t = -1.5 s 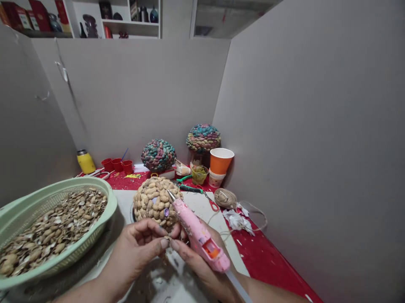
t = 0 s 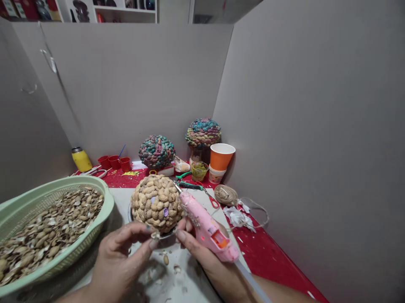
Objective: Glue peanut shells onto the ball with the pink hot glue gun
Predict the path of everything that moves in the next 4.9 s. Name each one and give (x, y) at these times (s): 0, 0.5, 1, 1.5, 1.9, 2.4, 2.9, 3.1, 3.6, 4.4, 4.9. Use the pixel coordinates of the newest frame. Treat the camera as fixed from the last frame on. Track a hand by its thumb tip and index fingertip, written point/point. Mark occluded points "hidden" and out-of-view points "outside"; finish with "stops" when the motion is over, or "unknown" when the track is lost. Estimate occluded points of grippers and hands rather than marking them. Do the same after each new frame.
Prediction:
pink hot glue gun: (206, 226) (204, 214) (200, 212) (200, 212) (199, 213) (202, 214) (209, 215) (209, 217) (209, 232) (184, 279) (188, 277)
peanut shell piece: (155, 235) (153, 221) (154, 219) (156, 218) (156, 216) hidden hidden hidden hidden hidden hidden
peanut shell half: hidden hidden hidden hidden hidden (166, 290) (166, 290) (166, 290) (151, 263) (137, 259) (139, 251)
left hand: (152, 239)/(151, 235) (152, 224)/(152, 228) (154, 222)/(153, 224) (155, 222)/(154, 224) (154, 219)/(152, 215) (153, 231)/(155, 231) (154, 297)/(165, 301) (161, 297)/outside (150, 268)/(149, 267) (141, 258)/(143, 255) (140, 255)/(141, 247)
right hand: (180, 229)/(181, 235) (182, 216)/(184, 220) (181, 216)/(183, 219) (181, 214)/(182, 218) (181, 217)/(182, 220) (181, 218)/(183, 221) (184, 220)/(187, 221) (184, 220)/(186, 221) (179, 232)/(182, 233) (170, 297)/(166, 287) unknown

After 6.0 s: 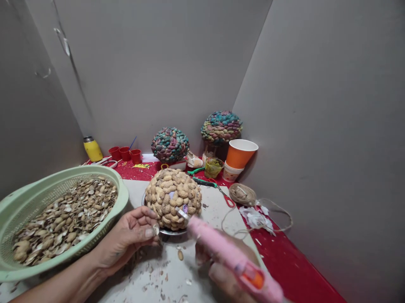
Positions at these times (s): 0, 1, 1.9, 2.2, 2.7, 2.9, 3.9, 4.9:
pink hot glue gun: (229, 256) (198, 273) (200, 272) stops
left hand: (156, 232)/(155, 220) (157, 233)/(154, 212) (158, 235)/(154, 212) (158, 235)/(154, 213) (158, 232)/(153, 211) stops
right hand: (212, 261)/(204, 252) (187, 281)/(198, 282) (187, 275)/(201, 281) (191, 275)/(202, 283) (191, 276)/(201, 285) (190, 273)/(202, 285) (188, 276)/(201, 285) (190, 274)/(200, 283)

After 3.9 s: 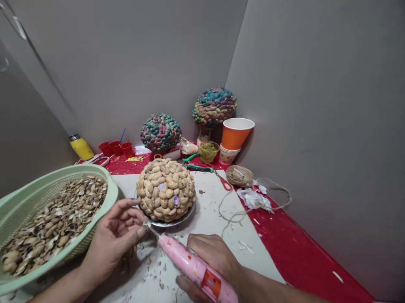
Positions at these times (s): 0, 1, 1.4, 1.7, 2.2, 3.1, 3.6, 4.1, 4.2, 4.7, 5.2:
pink hot glue gun: (193, 268) (194, 267) (193, 267) (192, 266) (192, 265) (230, 217) (231, 216) (241, 211) (243, 198) (199, 176) (191, 198)
peanut shell half: (146, 225) (147, 225) (147, 226) (147, 227) (148, 228) (164, 219) (168, 212) hidden hidden hidden hidden
left hand: (143, 224)/(138, 204) (145, 226)/(140, 205) (144, 226)/(139, 204) (145, 227)/(139, 205) (146, 229)/(142, 206) (152, 236)/(169, 230) (156, 230)/(176, 223) (155, 219)/(169, 214) (154, 216)/(166, 208) (154, 207)/(147, 184) (158, 205)/(145, 176)
right hand: (179, 272)/(194, 277) (179, 271)/(193, 276) (178, 266)/(194, 276) (177, 265)/(190, 274) (177, 262)/(192, 272) (210, 215)/(215, 224) (213, 213)/(222, 227) (215, 208)/(221, 217) (212, 197)/(215, 203) (179, 182)/(176, 171) (173, 205)/(169, 175)

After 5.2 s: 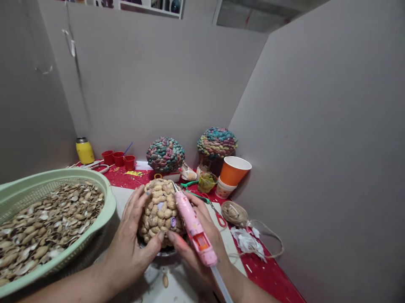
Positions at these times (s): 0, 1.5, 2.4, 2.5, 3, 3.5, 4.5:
pink hot glue gun: (193, 227) (188, 232) (188, 232) (188, 232) (189, 228) (212, 222) (209, 239)
ball covered in plain peanut shells: (160, 212) (158, 212) (158, 213) (159, 213) (159, 215) (170, 223) (170, 223)
left hand: (156, 227)/(151, 194) (157, 229)/(152, 198) (155, 227)/(152, 196) (154, 226)/(150, 197) (113, 207)/(117, 180) (49, 217)/(83, 188) (133, 245)/(157, 226)
right hand: (173, 231)/(175, 199) (173, 230)/(174, 205) (174, 228)/(173, 208) (174, 228)/(173, 209) (175, 226)/(175, 210) (190, 221)/(191, 196) (180, 253)/(173, 252)

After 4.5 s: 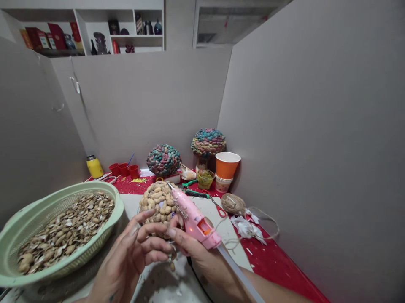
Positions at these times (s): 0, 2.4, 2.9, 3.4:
pink hot glue gun: (194, 218) hidden (243, 225) (233, 225)
left hand: (137, 226)/(155, 213) (103, 222)/(110, 216) (130, 259)/(139, 240) unknown

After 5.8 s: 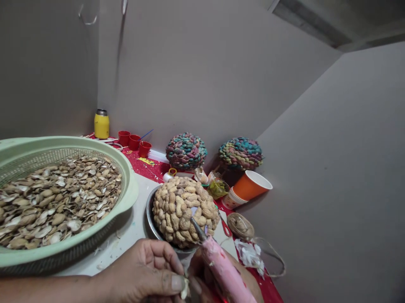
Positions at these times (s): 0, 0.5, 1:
peanut shell half: (184, 289) (174, 250) (156, 207)
left hand: (189, 288)/(178, 278) (177, 248)/(169, 241) (156, 210)/(155, 202)

